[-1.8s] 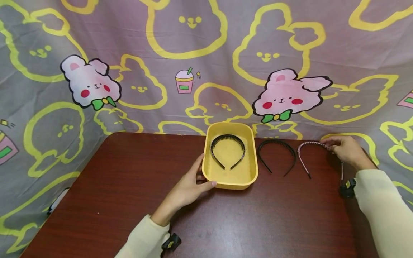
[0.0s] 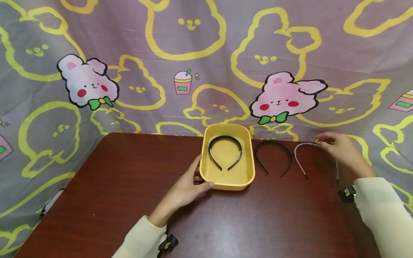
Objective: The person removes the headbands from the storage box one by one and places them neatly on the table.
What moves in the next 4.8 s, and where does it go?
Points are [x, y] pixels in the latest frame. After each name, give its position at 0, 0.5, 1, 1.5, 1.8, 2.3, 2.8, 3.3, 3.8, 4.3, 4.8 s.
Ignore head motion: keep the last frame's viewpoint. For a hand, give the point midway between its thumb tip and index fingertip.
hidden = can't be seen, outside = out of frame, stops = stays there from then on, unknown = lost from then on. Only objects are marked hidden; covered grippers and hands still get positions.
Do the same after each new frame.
right hand: [317, 140] [306, 138] [290, 134] [275, 133] [268, 132] [257, 132] [247, 132] [237, 135] [233, 136] [231, 135] [228, 136]

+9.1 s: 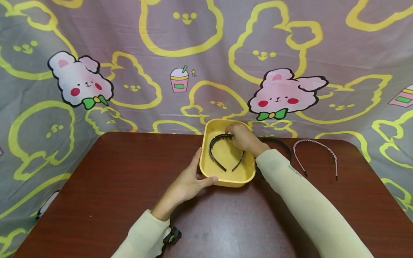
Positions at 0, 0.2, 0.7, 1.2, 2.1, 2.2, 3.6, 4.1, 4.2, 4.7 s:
black headband with blue rhinestones: [226, 151] [227, 151] [227, 150] [226, 149] [226, 147] [226, 147] [250, 157] [260, 165] [264, 168] [275, 179]
right hand: [230, 135] [230, 135] [230, 134] [230, 133] [231, 128] [231, 128] [256, 138] [266, 145] [268, 148] [279, 160]

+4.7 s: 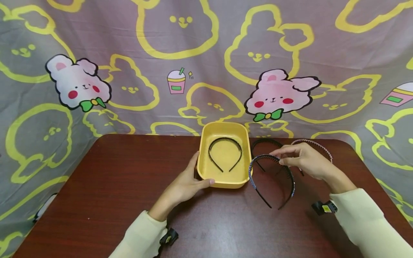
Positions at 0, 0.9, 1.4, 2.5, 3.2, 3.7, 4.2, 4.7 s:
black headband with blue rhinestones: [272, 178] [279, 190] [278, 193] stops
right hand: [276, 159] [282, 169] [281, 173] [284, 174] stops

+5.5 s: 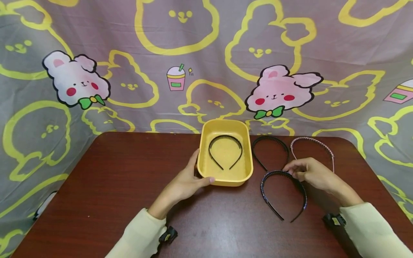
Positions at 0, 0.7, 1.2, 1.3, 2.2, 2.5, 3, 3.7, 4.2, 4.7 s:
right hand: [291, 173] [288, 170] [284, 162] [283, 161] [267, 153] [259, 149] [254, 146] [240, 136] [232, 135] [227, 134]

